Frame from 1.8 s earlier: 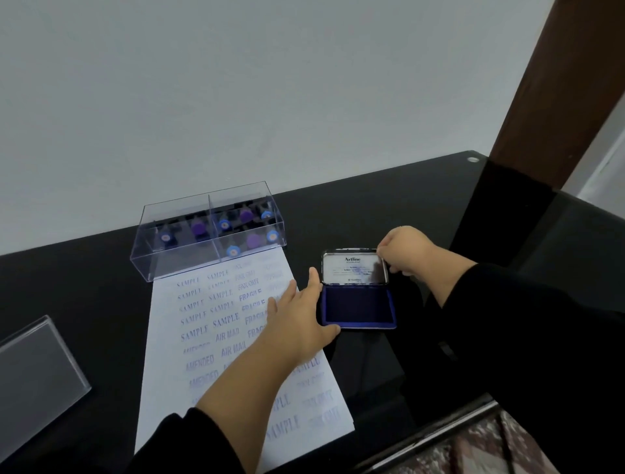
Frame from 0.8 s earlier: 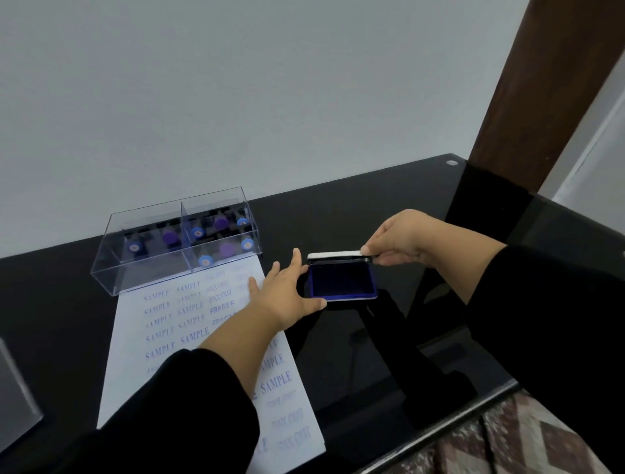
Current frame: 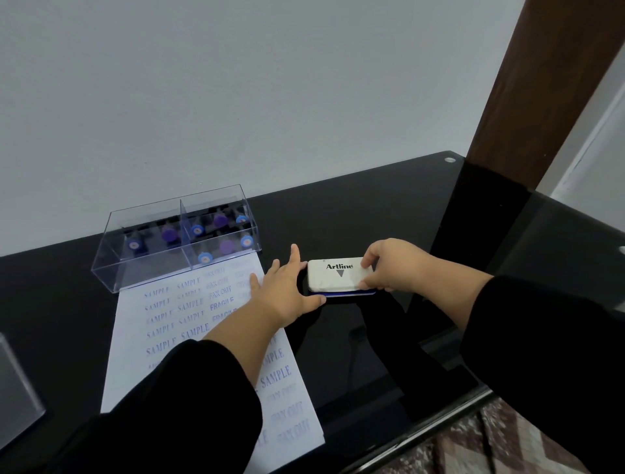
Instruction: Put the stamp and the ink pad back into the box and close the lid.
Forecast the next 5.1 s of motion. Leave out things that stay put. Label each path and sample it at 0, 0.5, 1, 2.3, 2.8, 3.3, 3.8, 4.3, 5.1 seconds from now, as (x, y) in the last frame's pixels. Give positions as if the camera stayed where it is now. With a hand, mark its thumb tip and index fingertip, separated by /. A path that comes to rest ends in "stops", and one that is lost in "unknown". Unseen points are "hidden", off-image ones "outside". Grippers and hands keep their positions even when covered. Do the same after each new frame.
white Artline ink pad: (341, 277) (341, 277) (338, 277) (338, 277) (338, 277) (338, 277) (338, 277) (340, 275) (337, 257)
clear plastic box of stamps: (179, 240) (179, 240) (179, 240) (187, 232) (188, 272) (197, 322) stops
left hand: (323, 293)/(297, 243) (325, 294)/(294, 234) (302, 248)/(298, 232) unknown
right hand: (356, 285)/(360, 266) (358, 287)/(361, 269) (313, 238)/(316, 238) (260, 226)/(260, 225) (280, 260)/(277, 257) (292, 307)/(288, 303) (278, 296)/(282, 295) (355, 298)/(321, 252) (352, 279)/(312, 233)

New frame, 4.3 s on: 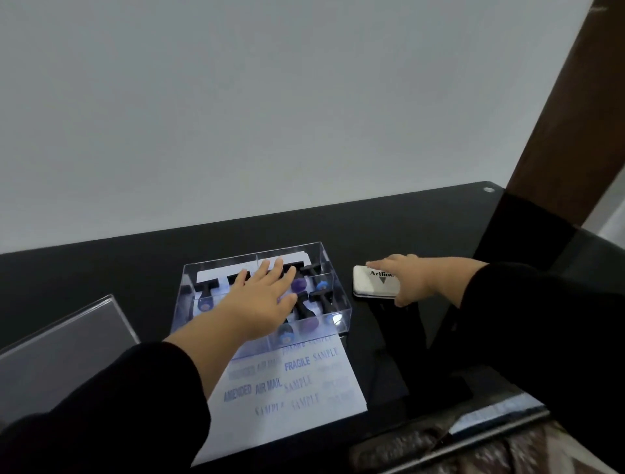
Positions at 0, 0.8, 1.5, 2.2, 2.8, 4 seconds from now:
white Artline ink pad: (382, 281) (381, 265) (282, 275) (244, 309) (231, 315) (236, 331)
left hand: (292, 290)/(292, 262) (285, 286)/(285, 264) (188, 307)/(182, 282) (191, 305)/(201, 302) (186, 304)/(201, 299) (183, 319)/(203, 314)
right hand: (395, 302)/(366, 260) (394, 284)/(362, 242) (299, 294)/(246, 255) (241, 322)/(208, 301) (221, 341)/(213, 299) (236, 318)/(232, 326)

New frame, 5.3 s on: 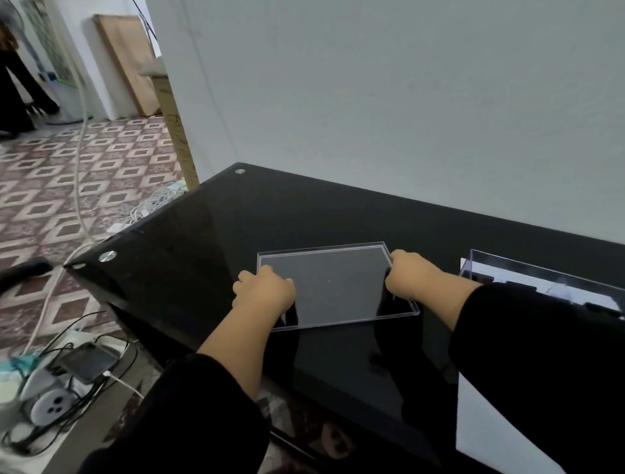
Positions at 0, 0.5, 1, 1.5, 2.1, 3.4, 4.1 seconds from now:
clear plastic lid: (332, 285) (344, 267) (440, 270) (564, 306) (582, 319) (581, 321) (574, 320)
left hand: (285, 279)/(263, 268) (290, 261)/(271, 248) (376, 251)/(356, 229) (464, 268)/(458, 243) (463, 281)/(471, 253) (484, 293)/(484, 287) (476, 292)/(479, 293)
right hand: (396, 276)/(392, 269) (418, 255)/(414, 259) (544, 277)/(547, 283) outside outside outside outside

